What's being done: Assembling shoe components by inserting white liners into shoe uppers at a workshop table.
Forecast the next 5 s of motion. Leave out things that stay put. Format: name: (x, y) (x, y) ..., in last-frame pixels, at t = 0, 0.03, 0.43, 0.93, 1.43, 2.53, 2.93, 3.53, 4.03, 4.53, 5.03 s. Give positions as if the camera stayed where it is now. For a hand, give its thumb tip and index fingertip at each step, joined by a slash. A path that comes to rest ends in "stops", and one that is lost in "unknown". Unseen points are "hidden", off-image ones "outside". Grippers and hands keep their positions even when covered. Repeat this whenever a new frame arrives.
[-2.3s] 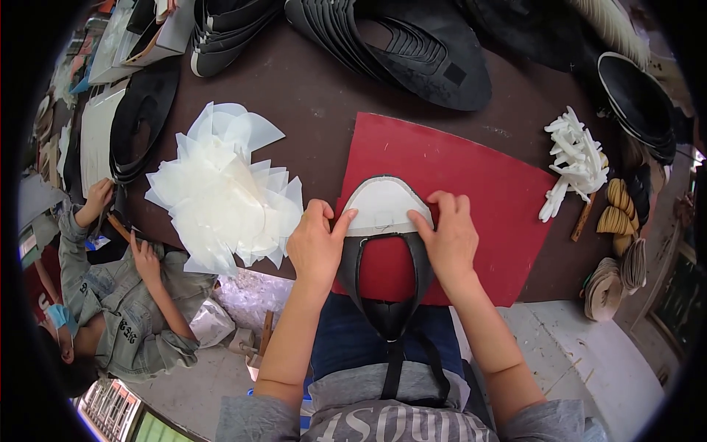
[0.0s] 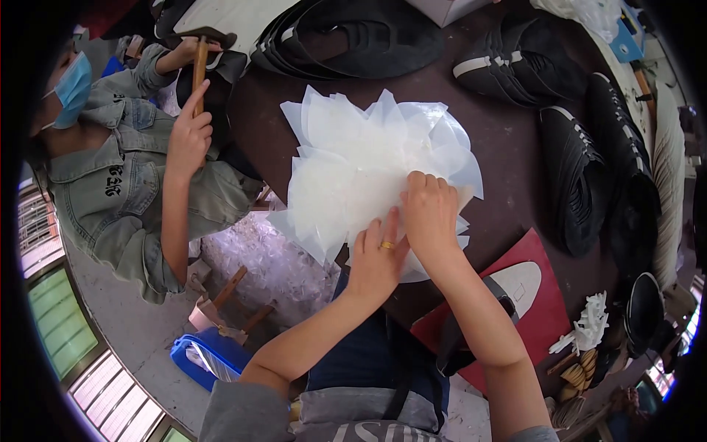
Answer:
black shoe upper: (497, 304) (497, 304) (497, 304) (497, 304) (497, 304) (481, 311) (473, 311) (473, 327) (486, 261) (329, 49) (371, 48)
black shoe upper: (580, 193) (580, 193) (580, 193) (580, 193) (580, 193) (580, 193) (580, 193) (580, 193) (580, 193) (580, 193) (568, 176)
translucent white toe liner: hidden hidden hidden (392, 209) (187, 290) (469, 263) (469, 264) (489, 271) (519, 221) hidden hidden
left hand: (402, 248)/(408, 224) (405, 250)/(410, 226) (415, 253)/(421, 228) (419, 252)/(423, 227) (392, 242)/(402, 216) (443, 261)/(433, 266) (430, 258)/(419, 253) (390, 338)/(402, 326) (400, 296)/(421, 254) (279, 86)/(272, 61) (356, 166)/(364, 132)
right hand: (411, 198)/(414, 185) (410, 198)/(413, 187) (426, 202)/(429, 191) (421, 201)/(424, 191) (242, 273)/(244, 264) (485, 286)/(483, 291) (490, 291)/(489, 297) (524, 288)/(515, 279) (534, 260)/(516, 242) (540, 240)/(520, 227) (555, 216)/(553, 207)

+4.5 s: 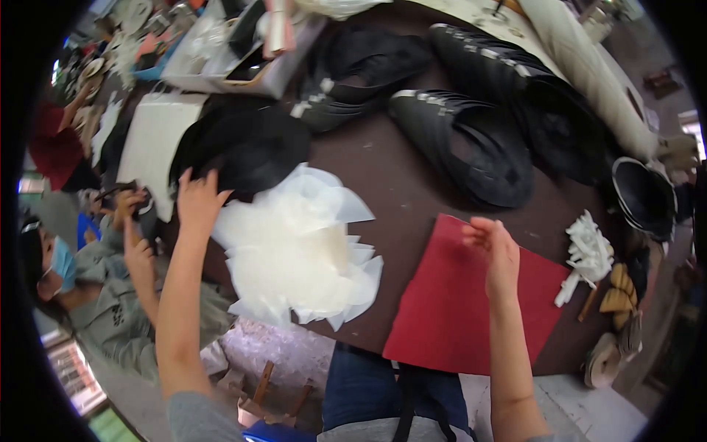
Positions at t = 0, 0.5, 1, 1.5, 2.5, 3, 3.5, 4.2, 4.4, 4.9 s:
black shoe upper: (243, 146) (264, 136) stops
black shoe upper: (477, 152) (494, 147) (547, 270) (423, 285) (423, 285) (446, 321) (439, 329) (437, 329) (439, 331) (437, 325)
translucent white toe liner: hidden hidden hidden hidden (318, 285) (501, 284) (440, 293) (443, 291) (444, 292) (438, 288)
left hand: (225, 188)/(211, 170) (301, 234)/(295, 204) (347, 309)/(343, 290) (306, 267)/(293, 245) (285, 310)/(271, 305) (433, 334)/(434, 309) (411, 296)/(404, 299) (413, 293)/(402, 295) (404, 286)/(395, 281) (400, 308)/(406, 308)
right hand: (498, 223)/(474, 221) (512, 190)/(507, 183) (602, 217)/(593, 213) (332, 259)/(326, 244) (351, 292)/(349, 278) (524, 295)/(511, 297) (461, 311)/(459, 316) (463, 308)/(465, 315) (477, 308)/(482, 313) (476, 299)/(471, 297)

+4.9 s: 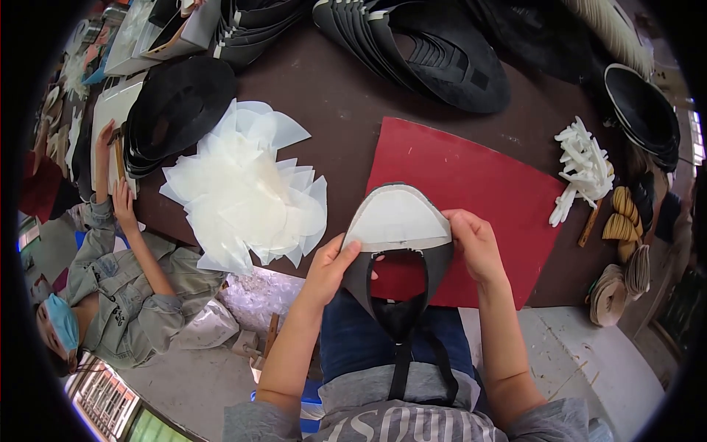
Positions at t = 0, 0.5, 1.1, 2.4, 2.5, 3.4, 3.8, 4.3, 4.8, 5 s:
black shoe upper: (398, 260) (142, 265) (159, 107) (153, 109) stops
black shoe upper: (433, 55) (433, 55) (427, 55) (423, 207) (423, 207) (423, 207) (423, 207) (431, 204) (429, 252) (429, 252)
translucent white toe liner: (398, 215) (106, 203) hidden hidden hidden hidden hidden hidden hidden hidden
translucent white toe liner: hidden hidden hidden hidden hidden hidden (273, 236) (502, 154) (448, 217) (437, 212)
left hand: (358, 245)/(369, 244) (181, 282)/(164, 252) (162, 152)/(146, 152) (282, 244)/(274, 229) (289, 240)/(282, 224) (289, 237)/(277, 223) (272, 250)/(265, 231) (409, 235)/(412, 202) (421, 231)/(423, 228) (417, 216)/(410, 229)
right hand: (444, 222)/(439, 220) (447, 189)/(427, 188) (457, 107)/(460, 91) (304, 236)/(296, 232) (308, 229)/(300, 226) (301, 221)/(294, 219) (271, 204)/(262, 200) (530, 179)/(532, 157) (471, 229)/(473, 214) (465, 225)/(467, 216)

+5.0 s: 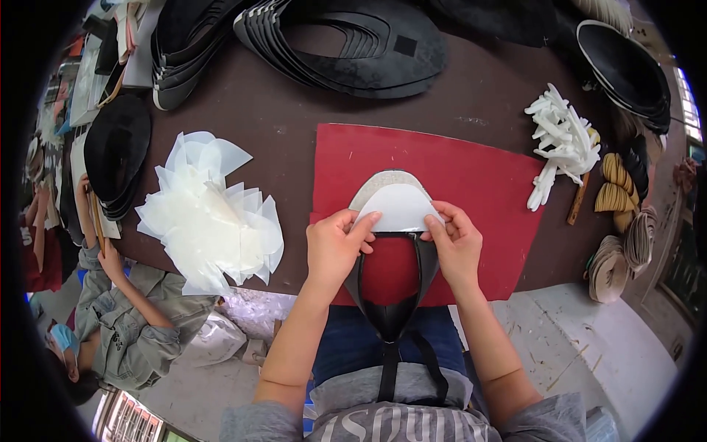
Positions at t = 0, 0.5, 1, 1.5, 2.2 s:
black shoe upper: (391, 252) (391, 253) (393, 253) (394, 265) (137, 148)
left hand: (375, 217)/(371, 231) (368, 210)/(359, 229) (359, 209)/(336, 221) (353, 251)/(364, 242) (150, 188)/(130, 185)
right hand: (430, 220)/(433, 209) (425, 213)/(430, 209) (433, 209)/(443, 207) (436, 219)/(437, 230) (432, 181)/(397, 190)

